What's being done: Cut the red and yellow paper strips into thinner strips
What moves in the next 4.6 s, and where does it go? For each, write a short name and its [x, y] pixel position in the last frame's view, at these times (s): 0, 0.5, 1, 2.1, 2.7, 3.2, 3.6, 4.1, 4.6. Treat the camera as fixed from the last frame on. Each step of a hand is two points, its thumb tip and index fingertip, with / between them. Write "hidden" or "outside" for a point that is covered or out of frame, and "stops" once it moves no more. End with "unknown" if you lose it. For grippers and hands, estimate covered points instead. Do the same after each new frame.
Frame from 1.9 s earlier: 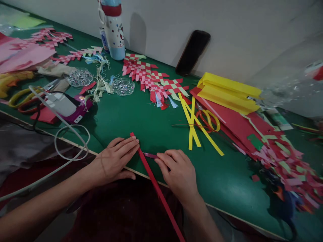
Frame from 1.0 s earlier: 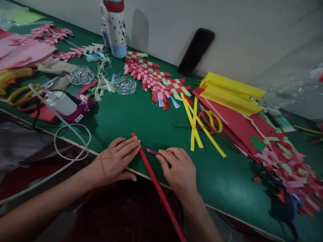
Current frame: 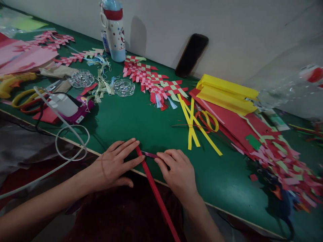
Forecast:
purple craft knife: [151, 155] [149, 152] [148, 149] [144, 145] [161, 137] [180, 149] stops
folded red paper strip: [155, 188] [154, 186] [154, 186] [155, 184] [156, 185] [154, 172] [171, 177] [171, 174] [166, 174]
left hand: [134, 181]/[145, 156] [133, 179]/[145, 157] [132, 179]/[145, 157] [133, 182]/[144, 158] [138, 169]/[145, 157] [141, 158]/[140, 158] [159, 140]/[161, 131] [176, 154]/[184, 151] [162, 169]/[162, 168]
right hand: [158, 157]/[157, 155] [155, 155]/[155, 153] [154, 151]/[153, 149] [149, 148]/[149, 146] [169, 146]/[167, 138] [153, 178]/[155, 161] [183, 159]/[176, 158] [235, 131]/[226, 131] [227, 136]/[225, 130]

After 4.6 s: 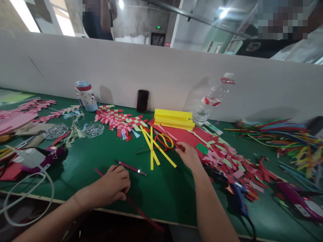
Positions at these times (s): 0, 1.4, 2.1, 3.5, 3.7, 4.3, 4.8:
folded red paper strip: [129, 200] [131, 148] [132, 151] [124, 145] [127, 146] [108, 128] [121, 155]
thin red paper strips: [177, 143] [143, 154] [138, 156] [143, 141] [145, 141] [166, 137] [164, 150]
left hand: [125, 195]/[123, 194] [145, 141]/[145, 139] [144, 141]/[141, 141] [134, 132]/[131, 133] [134, 132]/[130, 132] [109, 123]/[109, 123] [129, 163]/[129, 158]
right hand: [175, 149]/[174, 144] [145, 141]/[148, 144] [144, 147]/[145, 152] [129, 161]/[135, 146] [134, 157]/[135, 142] [172, 144]/[172, 138] [144, 178]/[144, 167]

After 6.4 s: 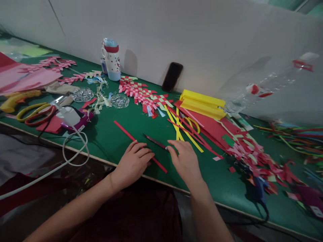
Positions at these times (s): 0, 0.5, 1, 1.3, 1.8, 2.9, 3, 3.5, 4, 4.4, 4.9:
purple craft knife: [156, 143] [170, 143] [179, 177] [176, 176] [176, 176] [177, 175] [177, 176] [177, 175] [173, 171] stops
left hand: [150, 161]/[156, 156] [153, 166]/[156, 164] [151, 166]/[156, 157] [151, 166]/[156, 156] [151, 167]/[156, 156] [152, 168]/[156, 156] [152, 168]/[156, 156] [152, 168]/[156, 156] [151, 168]/[157, 159] [152, 169]/[157, 160] [158, 175]/[162, 160]
right hand: [168, 147]/[165, 143] [178, 153]/[173, 148] [186, 185]/[179, 175] [184, 184]/[177, 176] [183, 184]/[177, 174] [185, 183]/[179, 174] [185, 184]/[179, 175] [185, 183]/[179, 174] [180, 177]/[176, 169] [183, 173]/[178, 167] [181, 173]/[175, 167]

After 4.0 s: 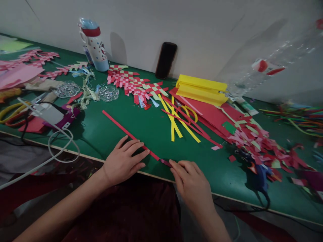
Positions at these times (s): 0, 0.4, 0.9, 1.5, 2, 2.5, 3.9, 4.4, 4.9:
left hand: [143, 161]/[149, 152] [144, 162]/[149, 153] [150, 168]/[154, 152] [154, 173]/[154, 149] [153, 173]/[154, 149] [152, 172]/[155, 151] [149, 176]/[152, 154] [149, 177]/[151, 154] [147, 167]/[149, 149]
right hand: [174, 169]/[169, 161] [176, 165]/[172, 158] [174, 165]/[169, 158] [176, 166]/[171, 159] [178, 166]/[172, 159] [176, 164]/[172, 157] [172, 163]/[167, 158] [172, 159]/[166, 154] [176, 160]/[169, 155]

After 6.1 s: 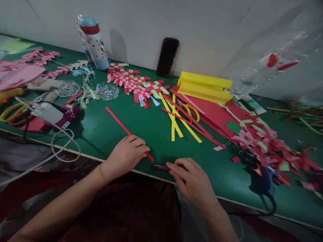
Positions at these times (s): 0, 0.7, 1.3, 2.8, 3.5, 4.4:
purple craft knife: [163, 167] [161, 161] [159, 160] [158, 155] [154, 153] [152, 155]
left hand: [146, 153]/[150, 151] [144, 154]/[148, 149] [139, 162]/[145, 151] stops
right hand: [173, 169]/[167, 163] [169, 164]/[164, 158] [167, 163]/[162, 157] [165, 158]/[160, 152] [161, 156]/[157, 150] [160, 158]/[155, 153]

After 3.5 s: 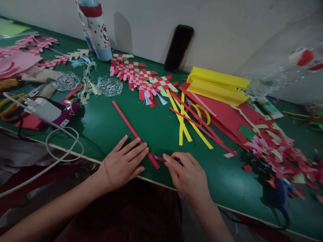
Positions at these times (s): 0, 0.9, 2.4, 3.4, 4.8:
folded red paper strip: [135, 134] [138, 139] [138, 142] stops
left hand: [143, 167]/[150, 150] [143, 166]/[150, 153] [142, 166]/[149, 152] [142, 166]/[149, 153] [144, 189]/[156, 166]

